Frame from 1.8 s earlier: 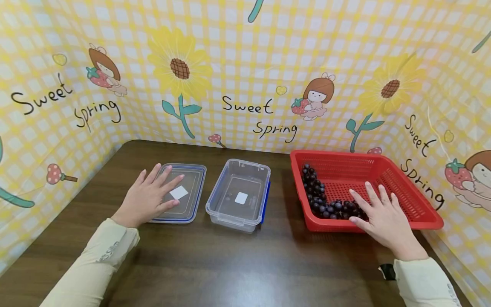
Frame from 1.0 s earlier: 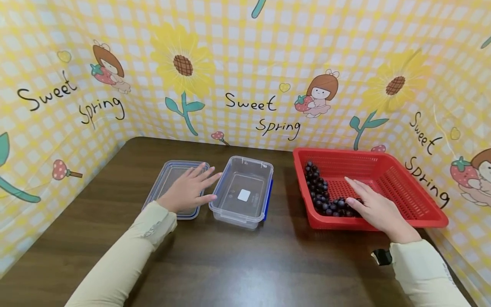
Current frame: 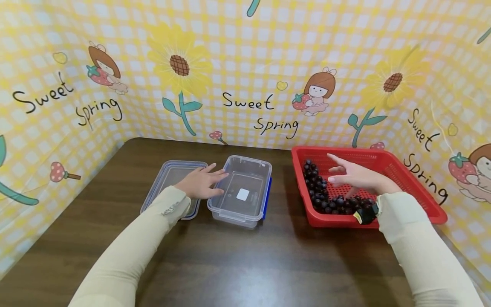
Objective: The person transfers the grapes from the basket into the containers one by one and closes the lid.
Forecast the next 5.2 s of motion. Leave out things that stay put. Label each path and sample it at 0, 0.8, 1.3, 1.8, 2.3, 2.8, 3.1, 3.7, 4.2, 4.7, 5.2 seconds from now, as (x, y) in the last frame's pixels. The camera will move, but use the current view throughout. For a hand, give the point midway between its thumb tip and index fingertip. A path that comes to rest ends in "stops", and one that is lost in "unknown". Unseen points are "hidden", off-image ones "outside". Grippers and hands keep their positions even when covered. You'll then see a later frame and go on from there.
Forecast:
bunch of dark purple grapes: (315, 182) (315, 182) (315, 182) (315, 182) (312, 179) (311, 178) (310, 179) (311, 175) (317, 168) (324, 158) (316, 148)
right hand: (317, 166) (311, 170) (307, 172) (304, 175) (301, 178) (300, 181) (300, 180) (303, 177) (311, 160) (317, 144) (310, 135)

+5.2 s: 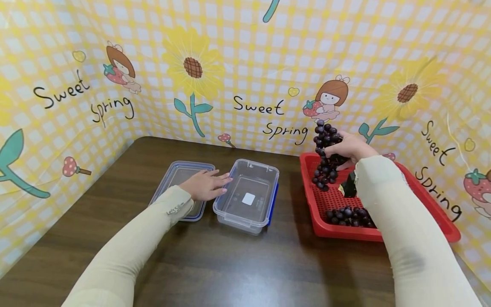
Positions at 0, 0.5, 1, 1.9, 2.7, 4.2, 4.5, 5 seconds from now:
bunch of dark purple grapes: (326, 155) (300, 151) (270, 152) (248, 171) (241, 184) (236, 191) (237, 193) (239, 196)
right hand: (320, 142) (292, 139) (262, 139) (242, 163) (235, 179) (227, 189) (229, 190) (239, 175)

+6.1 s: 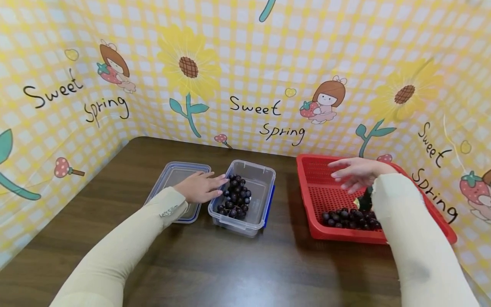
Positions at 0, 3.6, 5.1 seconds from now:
bunch of dark purple grapes: (354, 220) hidden (311, 175)

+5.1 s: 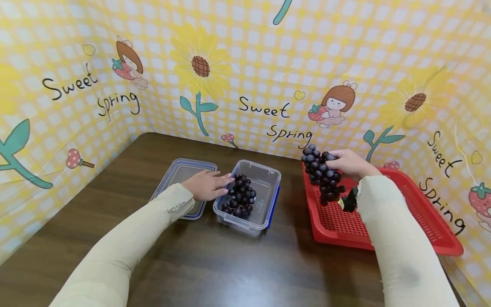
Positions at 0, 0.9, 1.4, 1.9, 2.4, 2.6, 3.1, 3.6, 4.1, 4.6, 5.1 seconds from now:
bunch of dark purple grapes: (324, 173) (275, 167) (266, 169) (264, 182) (262, 189) (262, 191) (260, 192) stops
right hand: (310, 163) (264, 153) (257, 155) (256, 172) (253, 181) (253, 183) (252, 186) (252, 186) (259, 189) (258, 185) (254, 188)

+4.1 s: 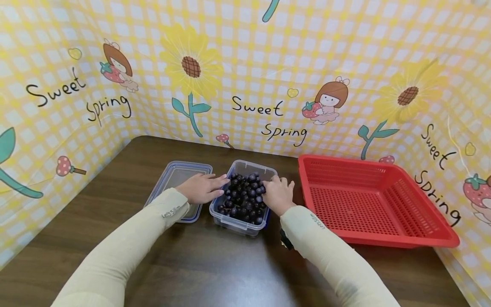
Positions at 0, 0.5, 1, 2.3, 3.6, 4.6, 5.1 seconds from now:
clear plastic lid with blue trim: (176, 186) (176, 186) (176, 186) (182, 191) (182, 197) (187, 178) (204, 164)
right hand: (255, 189) (254, 185) (249, 189) (201, 177) (179, 215) (215, 178) (238, 177)

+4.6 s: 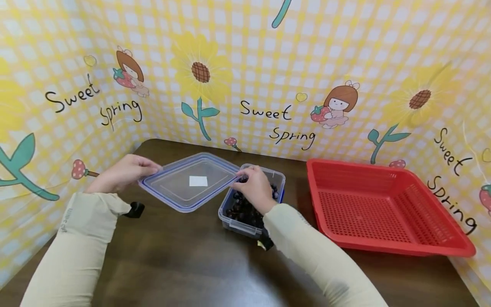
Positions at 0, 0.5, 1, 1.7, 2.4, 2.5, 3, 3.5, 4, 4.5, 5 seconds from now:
clear plastic lid with blue trim: (196, 181) (214, 168) (244, 165) (260, 161) (262, 166) (263, 170) (260, 178) (258, 183) (257, 188) stops
left hand: (155, 169) (173, 145) unknown
right hand: (224, 181) (247, 181) (272, 184) (278, 185) (276, 184) (275, 187) (269, 194) (269, 198) (268, 199) (267, 192) (267, 194)

